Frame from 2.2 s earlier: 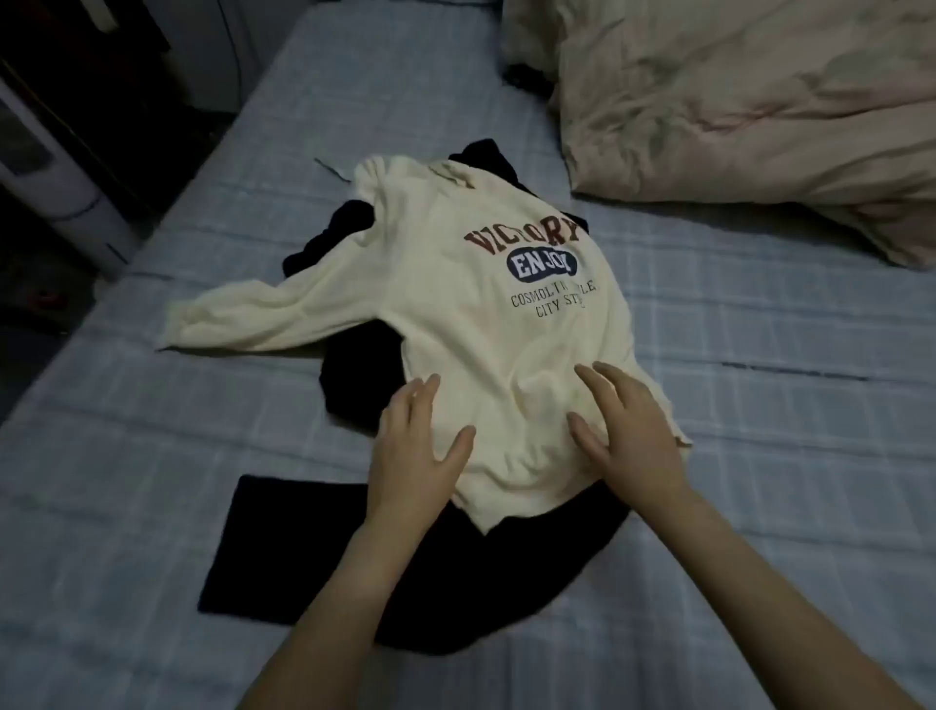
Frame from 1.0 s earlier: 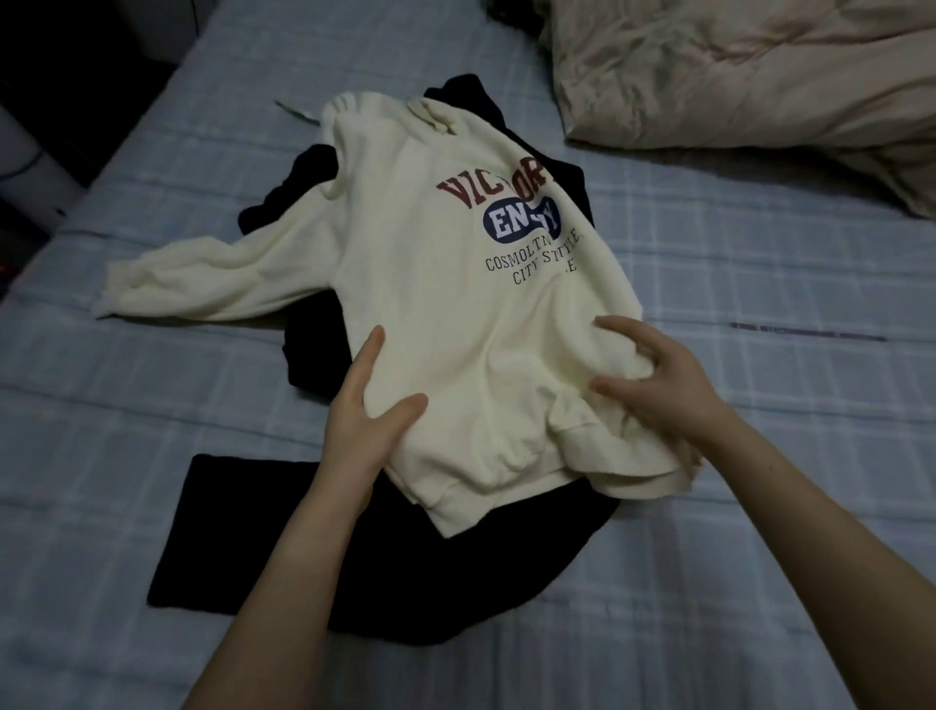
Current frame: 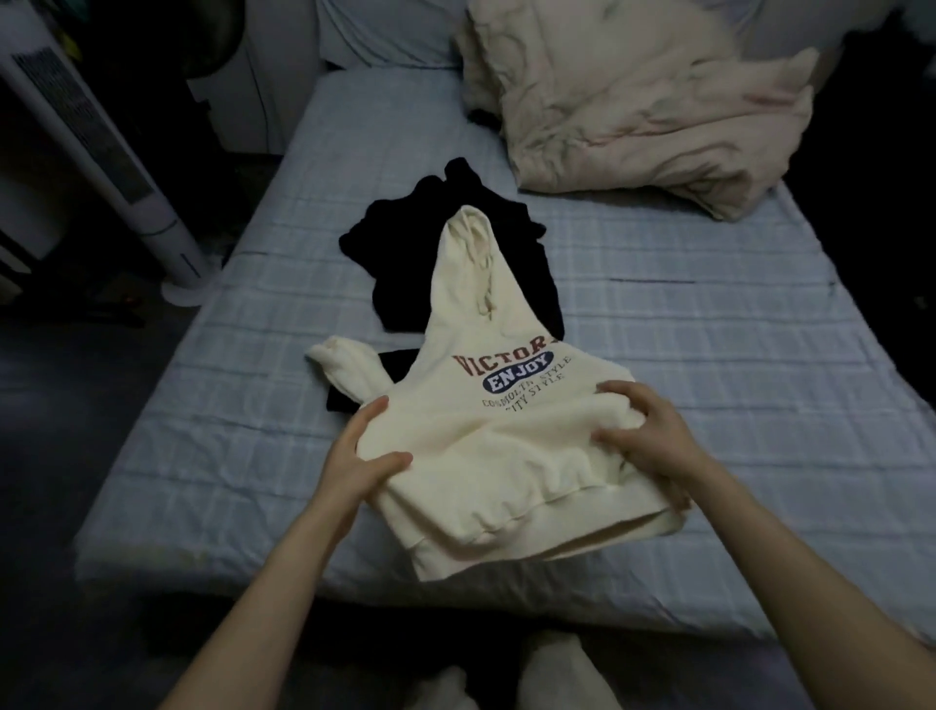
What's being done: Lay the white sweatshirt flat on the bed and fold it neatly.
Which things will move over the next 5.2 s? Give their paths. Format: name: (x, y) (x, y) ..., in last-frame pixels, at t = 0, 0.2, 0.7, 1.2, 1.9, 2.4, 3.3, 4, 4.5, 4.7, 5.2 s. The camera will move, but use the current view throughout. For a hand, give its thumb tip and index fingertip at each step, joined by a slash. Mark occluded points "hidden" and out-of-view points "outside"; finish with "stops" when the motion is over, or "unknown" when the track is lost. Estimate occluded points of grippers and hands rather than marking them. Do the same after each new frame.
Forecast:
white hooded sweatshirt with VICTORY print: (512, 410) (556, 419) (723, 398) (760, 407) (743, 432) (747, 436) (665, 448) (668, 464) (697, 444) (706, 440) (704, 440)
left hand: (411, 456)/(391, 400) (457, 469)/(433, 411) (667, 453)/(629, 400) (742, 471)/(698, 424) (795, 546)/(743, 534) (699, 486)/(675, 462) (487, 462)/(457, 452) (508, 521)/(491, 499) (542, 498)/(534, 504) (581, 469)/(562, 471) (624, 474)/(610, 446)
right hand: (593, 438)/(594, 392) (639, 442)/(636, 396) (806, 406)/(795, 361) (869, 419)/(854, 379) (838, 436)/(815, 406) (740, 476)/(721, 453) (561, 473)/(548, 446) (558, 508)/(540, 491) (625, 481)/(614, 455) (627, 480)/(615, 455) (635, 472)/(625, 447)

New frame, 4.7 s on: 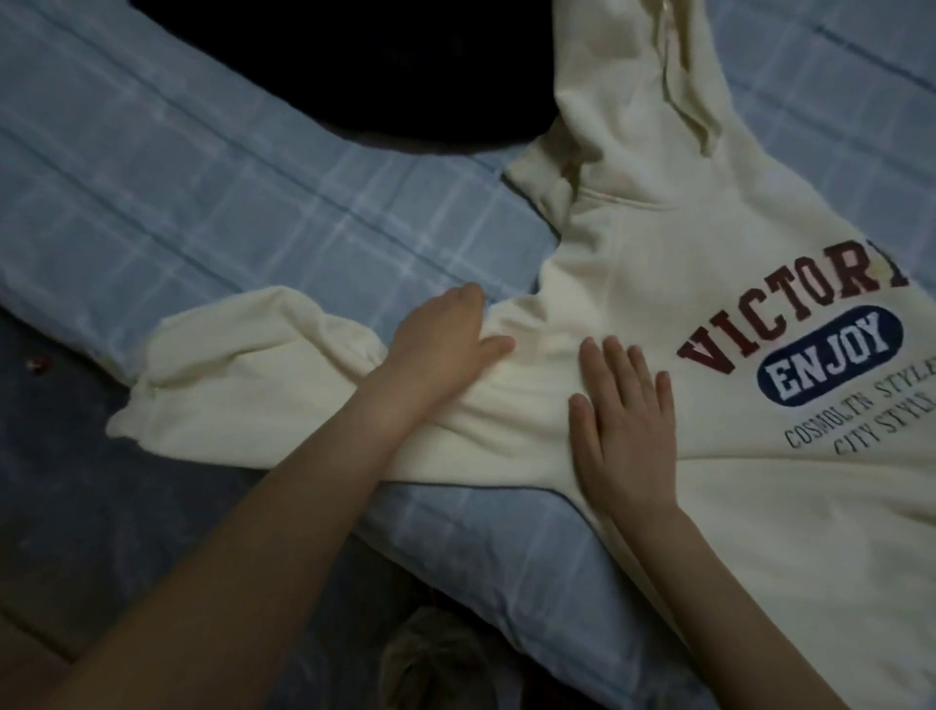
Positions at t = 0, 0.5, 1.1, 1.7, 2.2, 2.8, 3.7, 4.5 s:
white hooded sweatshirt with VICTORY print: (819, 403) (805, 403) (816, 406) (783, 434) (756, 413) (872, 369) (827, 354) (811, 381)
left hand: (512, 332)/(480, 319) (588, 381)/(597, 320) (821, 304)/(832, 270) (812, 358)/(811, 333) (835, 280)/(848, 264) outside outside/(911, 147) (773, 262)/(784, 237)
right hand: (585, 394)/(594, 342) (613, 389)/(624, 338) outside (857, 480)/(874, 423) (895, 379)/(896, 356) outside outside (872, 362)/(896, 342)

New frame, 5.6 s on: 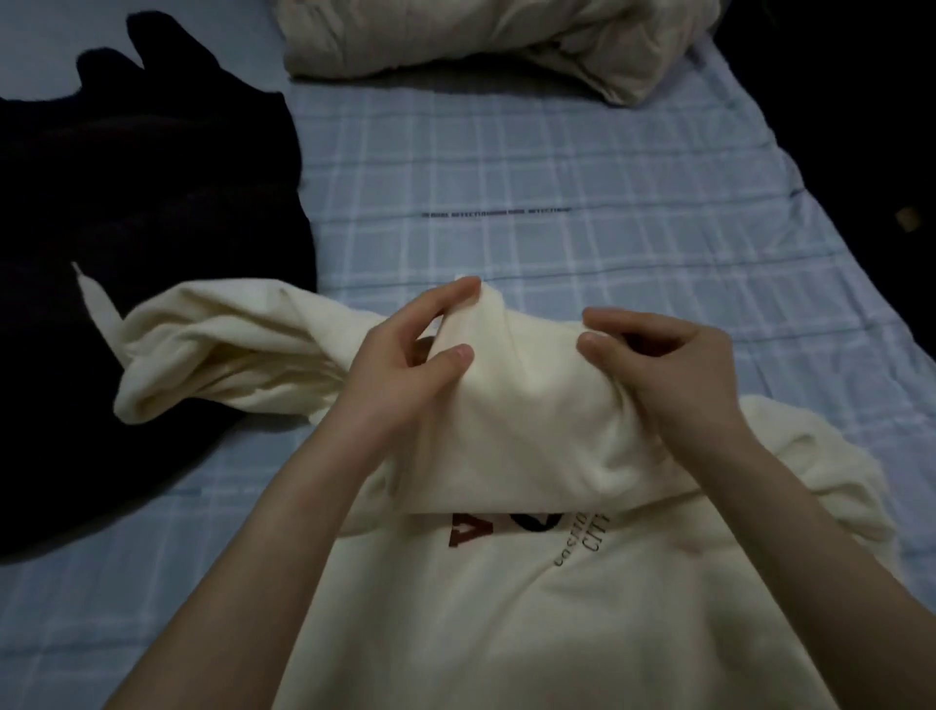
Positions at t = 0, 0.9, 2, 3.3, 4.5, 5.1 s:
white hooded sweatshirt with VICTORY print: (548, 534) (619, 379) (580, 465) (648, 493) (691, 520) (656, 543)
left hand: (469, 350)/(480, 280) (554, 180)/(576, 116) (617, 333)/(611, 300) (844, 640)/(806, 584) (842, 630)/(806, 570) outside
right hand: (582, 337)/(592, 312) (703, 200)/(720, 142) (640, 372)/(644, 337) (874, 489)/(847, 442) (906, 630)/(880, 578) outside

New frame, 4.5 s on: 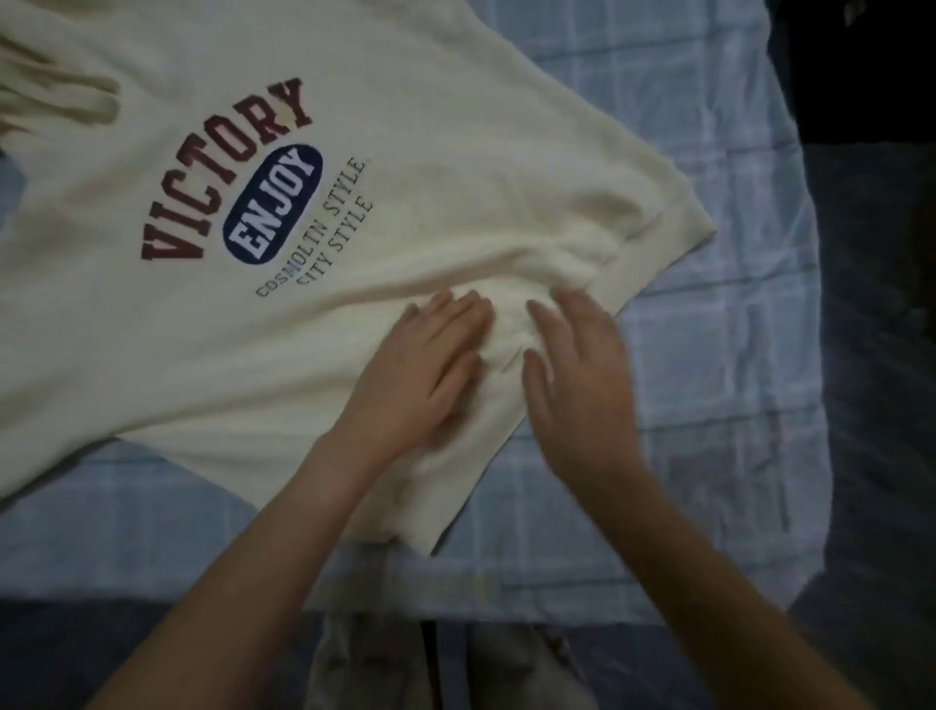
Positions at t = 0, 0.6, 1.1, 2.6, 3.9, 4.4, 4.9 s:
white hooded sweatshirt with VICTORY print: (314, 234) (285, 254) (277, 272) (137, 291) (174, 258) (156, 274) (111, 255)
left hand: (473, 349)/(484, 305) (361, 469)/(386, 422) (382, 519)/(414, 460) outside outside outside outside
right hand: (535, 351)/(538, 308) (365, 514)/(431, 443) (433, 601)/(460, 546) outside/(48, 455) (90, 407)/(130, 355) outside/(31, 433) (10, 298)/(43, 258)

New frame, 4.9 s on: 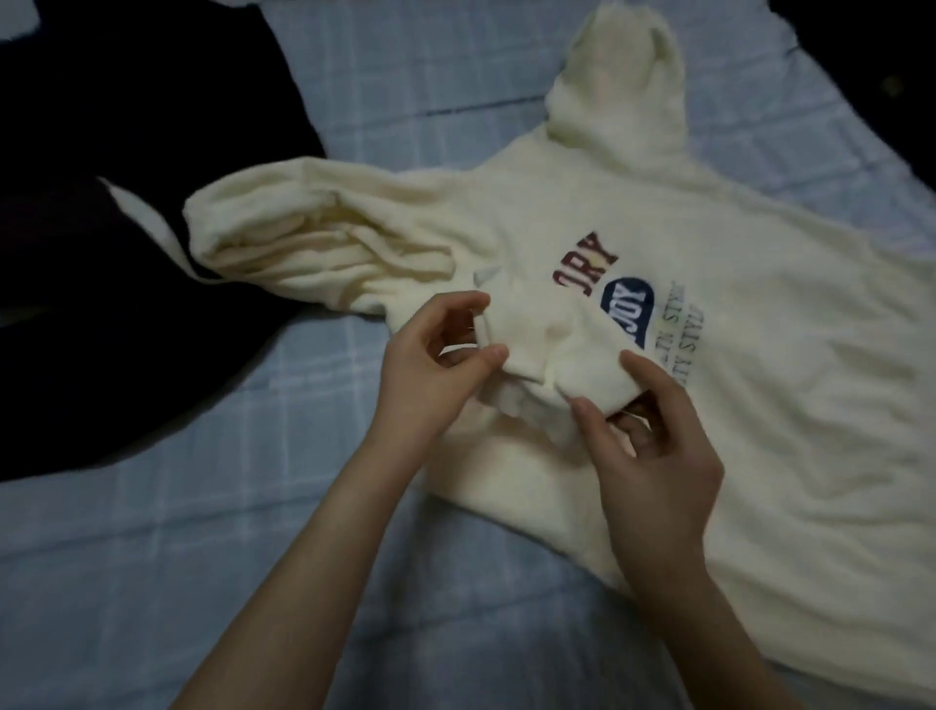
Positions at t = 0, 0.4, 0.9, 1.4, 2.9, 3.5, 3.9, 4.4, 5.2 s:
white hooded sweatshirt with VICTORY print: (658, 351) (652, 339) (651, 318) (650, 279) (657, 281) (656, 328) (667, 318) (665, 343) (666, 346)
left hand: (500, 356)/(488, 307) (553, 239)/(542, 210) (581, 267)/(578, 226) (588, 119)/(587, 77) (581, 106)/(600, 79) (540, 227)/(543, 216) (573, 222)/(585, 188) (492, 381)/(520, 368) (499, 347)/(490, 313)
right hand: (577, 402)/(622, 360) (641, 260)/(656, 246) (605, 266)/(613, 222) (677, 126)/(686, 93) (699, 112)/(707, 68) (673, 277)/(684, 230) (661, 234)/(675, 190) (673, 444)/(635, 404) (616, 412)/(639, 372)

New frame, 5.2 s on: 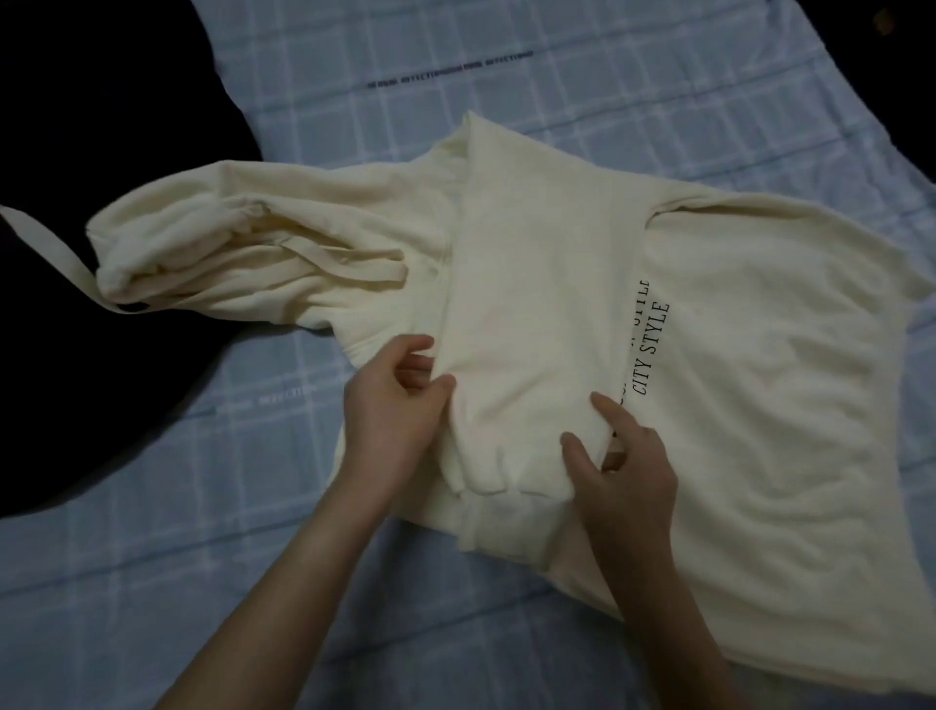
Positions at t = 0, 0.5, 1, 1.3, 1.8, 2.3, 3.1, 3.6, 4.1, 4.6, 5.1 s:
white hooded sweatshirt with VICTORY print: (622, 366) (609, 371) (508, 335) (458, 319) (483, 320) (681, 321) (648, 361) (648, 361) (576, 371) (625, 380) (643, 399)
left hand: (446, 378)/(435, 342) (467, 425)/(468, 373) (119, 283)/(59, 261) (124, 269)/(81, 256) (272, 244)/(221, 222) (639, 299)/(576, 227) (555, 321)/(532, 284) (361, 365)/(348, 333) (275, 336)/(272, 308) (455, 401)/(461, 351) (395, 360)/(389, 320)
right hand: (570, 438)/(593, 395) (507, 408)/(516, 361) (323, 263)/(306, 221) (206, 215)/(158, 149) (306, 161)/(273, 133) (621, 211)/(614, 184) (584, 299)/(565, 257) (464, 307)/(441, 261) (315, 328)/(292, 306) (517, 391)/(513, 378) (525, 346)/(521, 298)

